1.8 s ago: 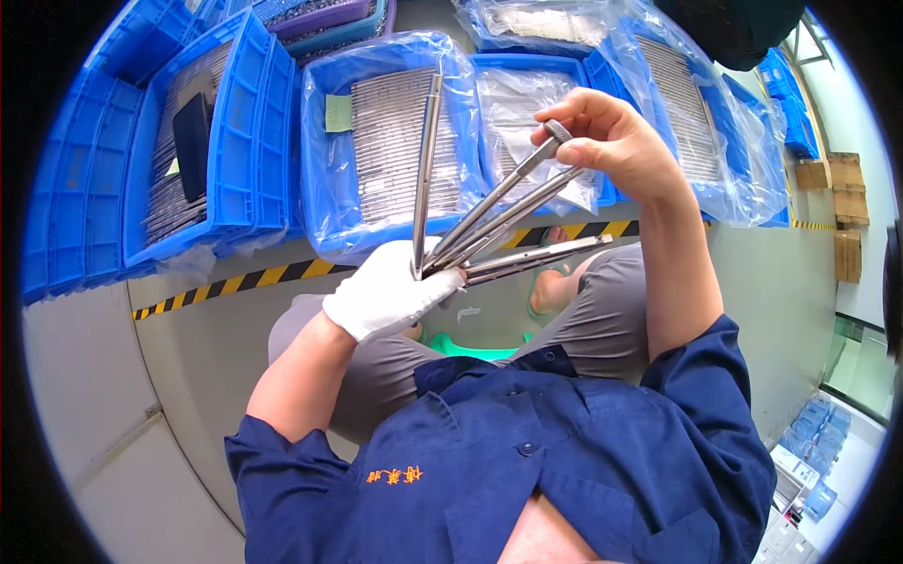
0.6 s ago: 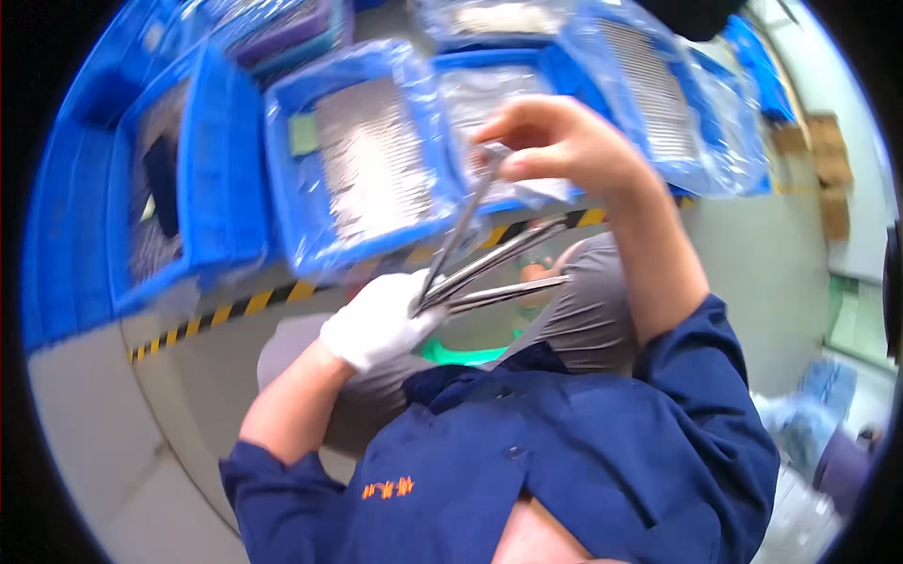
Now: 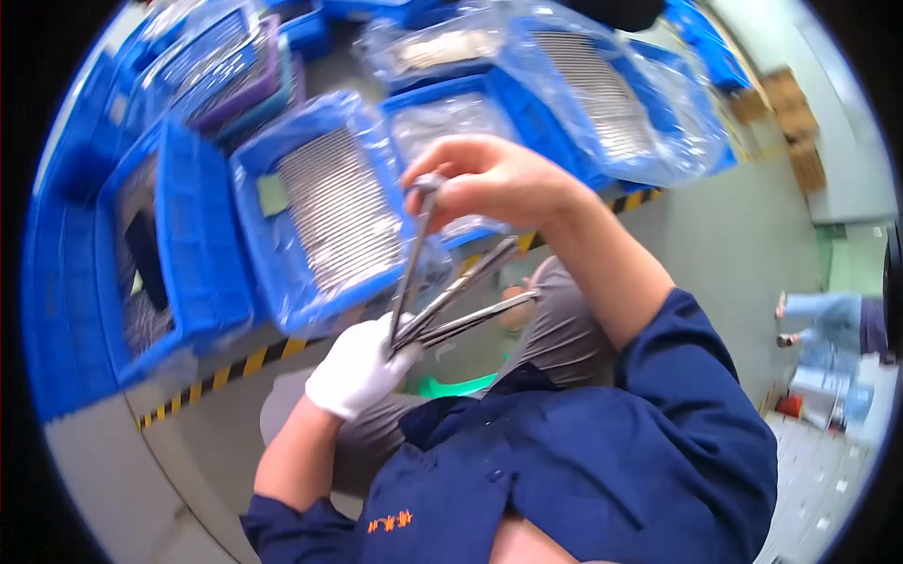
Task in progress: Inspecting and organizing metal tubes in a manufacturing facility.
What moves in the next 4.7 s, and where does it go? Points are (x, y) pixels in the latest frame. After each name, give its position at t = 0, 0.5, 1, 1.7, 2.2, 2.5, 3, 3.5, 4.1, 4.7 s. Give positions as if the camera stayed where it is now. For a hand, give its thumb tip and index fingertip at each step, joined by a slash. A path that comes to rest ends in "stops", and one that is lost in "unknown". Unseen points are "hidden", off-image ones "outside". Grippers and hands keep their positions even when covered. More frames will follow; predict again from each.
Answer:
bundle of metal tubes: (444, 299) (438, 306) (352, 275) (430, 179) (401, 206) (340, 208) (335, 222) (336, 228) stops
small metal ring gauge: (429, 183) (432, 214) hidden hidden hidden (454, 174) (449, 154) (443, 129) (435, 144) (453, 158)
left hand: (415, 350)/(412, 337) (418, 357)/(416, 342) (381, 297)/(389, 299) (311, 249)/(347, 229) (421, 284)/(452, 288) (360, 261)/(365, 289) (358, 283)/(361, 290) (355, 293)/(359, 300) (364, 300)/(365, 304) (345, 307)/(346, 312)
right hand: (438, 197)/(408, 183) (448, 229)/(418, 196) (406, 240)/(376, 216) (378, 187)/(375, 187) (369, 251)/(364, 249) (429, 155)/(409, 151) (432, 231)/(400, 230) (444, 126)/(412, 116) (432, 145)/(412, 124) (464, 173)/(422, 131)

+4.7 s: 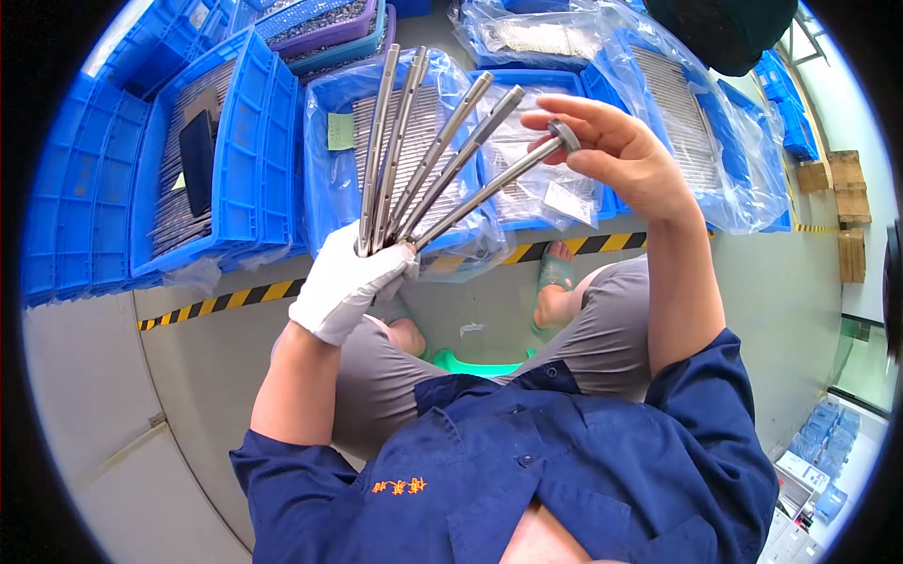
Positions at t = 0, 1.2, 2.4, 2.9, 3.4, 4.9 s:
bundle of metal tubes: (423, 172) (444, 191) (456, 202) (487, 238) (487, 238) (492, 246)
small metal ring gauge: (564, 135) (565, 155) (561, 139) (565, 149) (563, 149) hidden
left hand: (410, 249)/(408, 254) (424, 253)/(423, 258) (420, 253)/(430, 252) (447, 288)/(448, 292) (457, 294)/(459, 285) (453, 294)/(451, 294)
right hand: (571, 153)/(542, 101) (568, 176)/(549, 136) (558, 146)/(544, 131) (576, 167)/(542, 135) (574, 160)/(548, 127) (571, 124)/(559, 117)

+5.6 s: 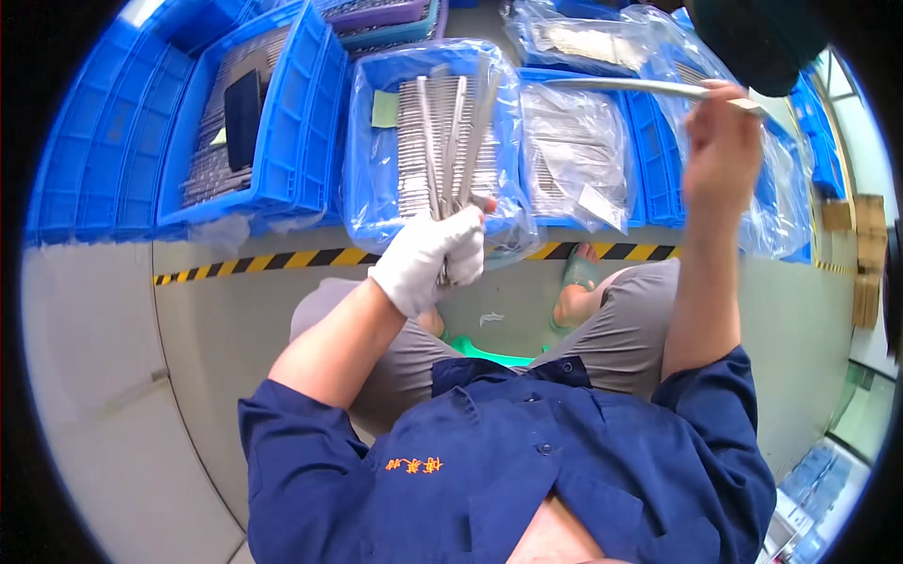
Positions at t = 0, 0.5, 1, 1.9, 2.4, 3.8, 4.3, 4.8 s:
bundle of metal tubes: (451, 176) (396, 160) (431, 198) (458, 211) (462, 208) hidden hidden hidden
small metal ring gauge: hidden hidden (665, 155) (643, 145) hidden hidden hidden hidden
left hand: (476, 208)/(494, 208) (435, 187)/(447, 186) (387, 197)/(395, 190) (452, 221)/(458, 202) (456, 212)/(459, 196) (409, 187)/(411, 209) (511, 96)/(501, 73) (719, 146)/(720, 118)
right hand: (706, 105)/(696, 101) (513, 215)/(487, 205) (632, 140)/(623, 120) (622, 141)/(613, 122) (618, 146)/(604, 125) (600, 174)/(603, 152) (626, 223)/(630, 208) (735, 237)/(736, 235)

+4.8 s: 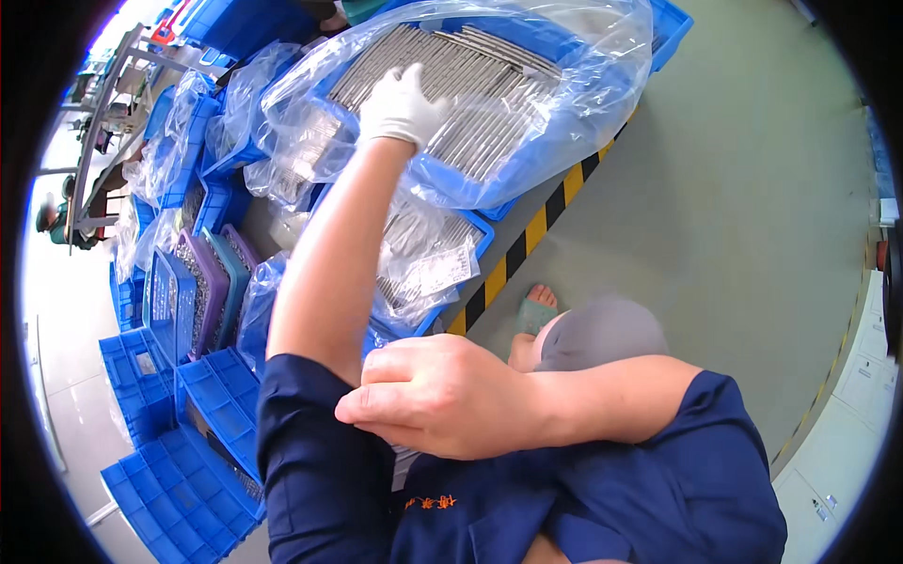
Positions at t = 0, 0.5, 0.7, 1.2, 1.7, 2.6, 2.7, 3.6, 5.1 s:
bundle of metal tubes: hidden hidden (464, 101) (467, 86) (346, 377) (432, 501) (431, 492) (277, 430) (317, 437)
left hand: (439, 99)/(411, 71) (453, 134)/(422, 108) (458, 137)/(424, 113) (438, 114)/(428, 108) (255, 353)/(244, 357) (379, 470)/(395, 451) (370, 458)/(383, 431) (314, 457)/(324, 452) (334, 458)/(341, 437)
right hand: (370, 422)/(370, 416) (429, 369)/(421, 358) (428, 363)/(424, 352) (409, 364)/(404, 355) (326, 333)/(323, 367) (402, 503)/(418, 504) (396, 495)/(413, 497) (264, 383)/(271, 376) (286, 420)/(295, 422)

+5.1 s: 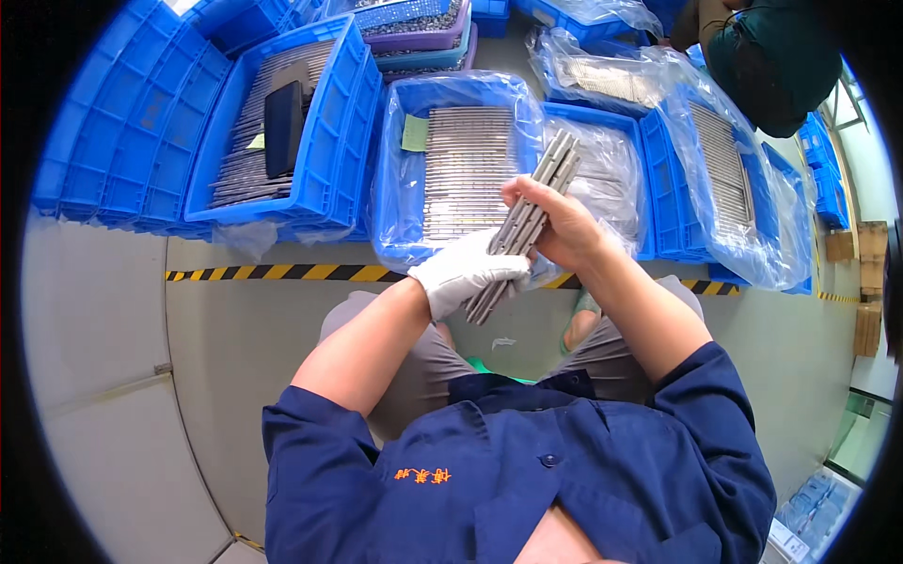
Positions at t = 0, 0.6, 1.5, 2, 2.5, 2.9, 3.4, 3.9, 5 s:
small metal ring gauge: hidden hidden hidden (606, 148) (630, 155) (621, 173) (634, 161) (595, 182) (618, 177)
bundle of metal tubes: (523, 226) (571, 194) (492, 171) (506, 183) (499, 189) (508, 196) (513, 203) (522, 215) (536, 249)
left hand: (526, 259)/(529, 250) (512, 210)/(542, 226) (487, 227)/(489, 242) (496, 239)/(494, 253) (478, 247)/(477, 253) (484, 256)/(481, 257) (486, 263)/(483, 264) (495, 268)/(489, 264) (501, 282)/(490, 297)
right hand: (526, 180)/(508, 191) (552, 178)/(548, 182) (564, 200)/(541, 182) (602, 151)/(590, 126) (625, 174)/(611, 137) (626, 192)/(607, 153) (628, 180)/(615, 151) (597, 196)/(583, 170) (621, 192)/(598, 165)

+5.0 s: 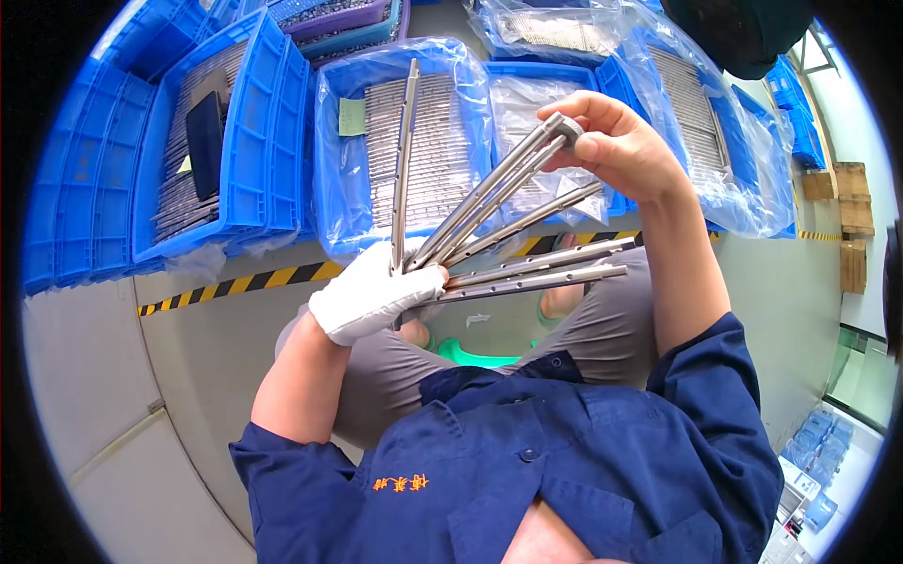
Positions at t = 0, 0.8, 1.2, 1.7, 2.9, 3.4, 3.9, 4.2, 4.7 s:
small metal ring gauge: (569, 128) (575, 117) (569, 137) (544, 124) hidden hidden hidden hidden (554, 97)
bundle of metal tubes: (483, 226) (483, 226) (485, 231) (507, 266) (436, 220) (531, 150) (492, 181) (440, 146) (436, 149)
left hand: (447, 271)/(439, 287) (453, 270)/(448, 283) (464, 276)/(458, 287) (483, 318)/(491, 287) (465, 244)/(473, 250) (367, 167)/(415, 164) (488, 248)/(523, 266) (437, 208)/(442, 216) (432, 216)/(435, 231)
right hand: (574, 146)/(543, 117) (573, 141)/(548, 113) (570, 162)/(548, 122) (561, 132)/(527, 112) (493, 193)/(463, 160) (491, 130)/(488, 134) (449, 204)/(446, 203) (513, 155)/(493, 128) (554, 95)/(528, 78)

